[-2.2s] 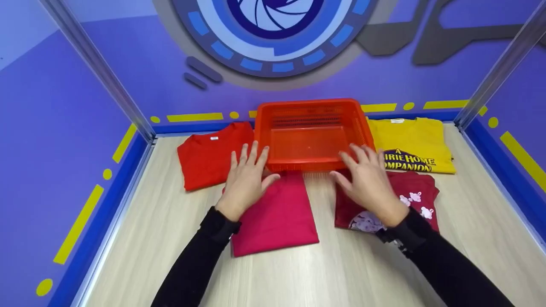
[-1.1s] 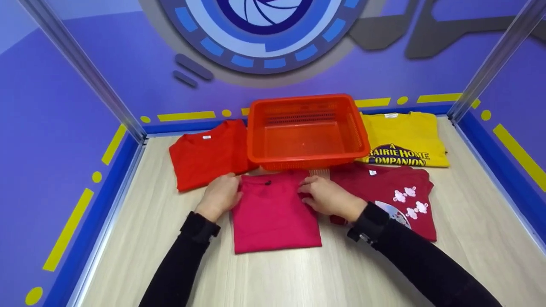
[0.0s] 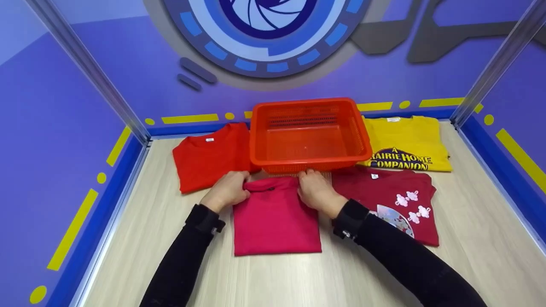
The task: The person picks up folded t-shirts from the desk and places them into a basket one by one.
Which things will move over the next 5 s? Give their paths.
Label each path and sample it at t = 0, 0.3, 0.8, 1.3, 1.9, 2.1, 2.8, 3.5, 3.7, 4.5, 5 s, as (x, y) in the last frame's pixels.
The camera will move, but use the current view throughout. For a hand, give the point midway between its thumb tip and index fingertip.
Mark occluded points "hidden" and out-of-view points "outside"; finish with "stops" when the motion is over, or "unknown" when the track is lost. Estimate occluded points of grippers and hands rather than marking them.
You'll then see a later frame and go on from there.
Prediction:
folded pink t-shirt: (276, 215) (276, 213) (285, 176) (309, 154) (316, 142) (315, 141) (313, 147) (308, 144) (307, 143) (309, 138) (309, 138)
left hand: (251, 192) (249, 186) (249, 160) (271, 130) (283, 113) (282, 114) (283, 133) (278, 139) (278, 138) (284, 125) (294, 152)
right hand: (304, 187) (305, 184) (323, 161) (351, 123) (357, 108) (350, 109) (345, 130) (343, 136) (344, 135) (344, 130) (329, 151)

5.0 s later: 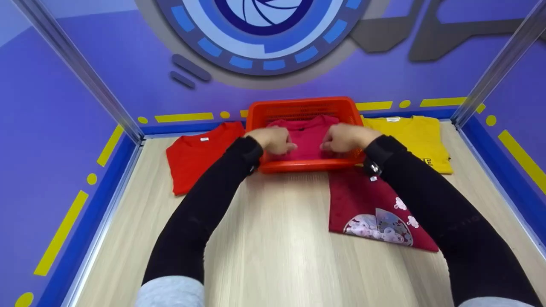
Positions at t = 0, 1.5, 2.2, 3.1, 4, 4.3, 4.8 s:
folded bright red t-shirt: (201, 156) (201, 156) (207, 157) (220, 194) (228, 216) (244, 218) (266, 216)
left hand: (291, 153) (258, 187) (229, 157) (230, 187) (219, 206) (234, 207) (247, 199)
right hand: (327, 153) (343, 193) (340, 200) (274, 211) (258, 221) (275, 225) (300, 202)

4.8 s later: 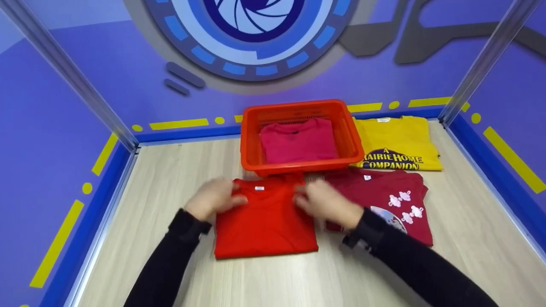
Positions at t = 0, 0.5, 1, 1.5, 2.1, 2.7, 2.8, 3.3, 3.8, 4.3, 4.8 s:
folded bright red t-shirt: (264, 217) (266, 217) (267, 217) (267, 218) (265, 208) (288, 166) (291, 166) (309, 148) (307, 142) (306, 146) (302, 145)
left hand: (245, 202) (244, 197) (248, 187) (246, 191) (236, 183) (247, 150) (251, 145) (268, 125) (271, 116) (272, 124) (272, 127)
right hand: (297, 204) (299, 199) (302, 191) (301, 192) (301, 177) (330, 142) (335, 136) (358, 112) (344, 106) (340, 118) (337, 120)

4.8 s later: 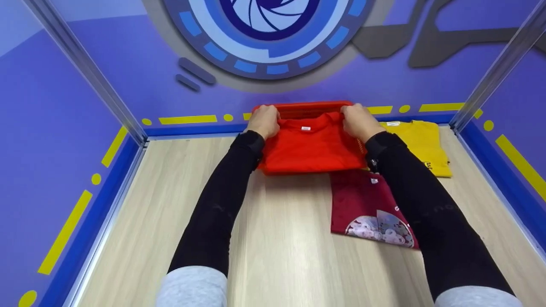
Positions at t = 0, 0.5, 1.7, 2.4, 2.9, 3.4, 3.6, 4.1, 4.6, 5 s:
left hand: (281, 126) (280, 131) (279, 130) (280, 120) (286, 147) (298, 164) (302, 158) (297, 154) (310, 168) (329, 211)
right hand: (347, 122) (346, 125) (345, 123) (344, 120) (327, 146) (324, 161) (323, 156) (328, 161) (332, 161) (359, 205)

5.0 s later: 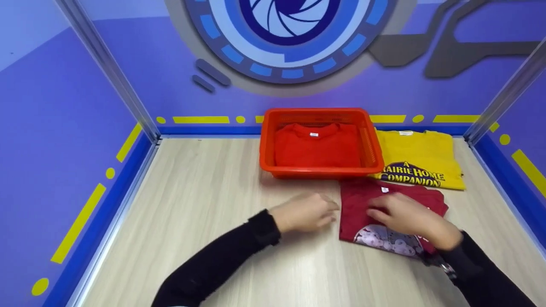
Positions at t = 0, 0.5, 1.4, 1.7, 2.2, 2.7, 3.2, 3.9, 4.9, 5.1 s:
folded maroon printed t-shirt: (393, 217) (392, 218) (379, 224) (361, 224) (330, 223) (319, 222) (315, 219) (314, 219) (324, 204) (326, 194)
left hand: (338, 218) (369, 218) (353, 227) (336, 229) (309, 227) (297, 224) (281, 194) (284, 197) (289, 180) (289, 175)
right hand: (369, 214) (400, 210) (383, 216) (365, 217) (337, 216) (327, 214) (351, 195) (346, 202) (358, 183) (362, 179)

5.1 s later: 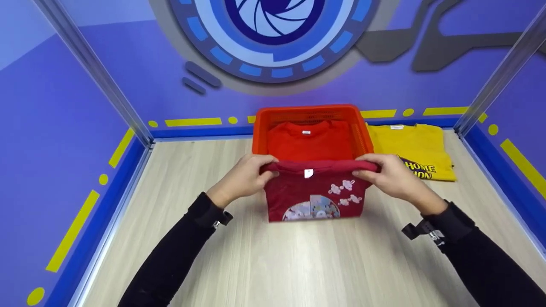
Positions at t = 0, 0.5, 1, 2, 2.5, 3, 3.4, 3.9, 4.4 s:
folded maroon printed t-shirt: (316, 190) (319, 169) (317, 155) (312, 145) stops
left hand: (282, 173) (283, 150) (284, 135) (280, 136) (284, 128) (283, 128) (290, 135) (290, 143) (299, 167)
right hand: (354, 174) (361, 149) (350, 127) (348, 133) (349, 130) (349, 124) (340, 131) (334, 142) (331, 166)

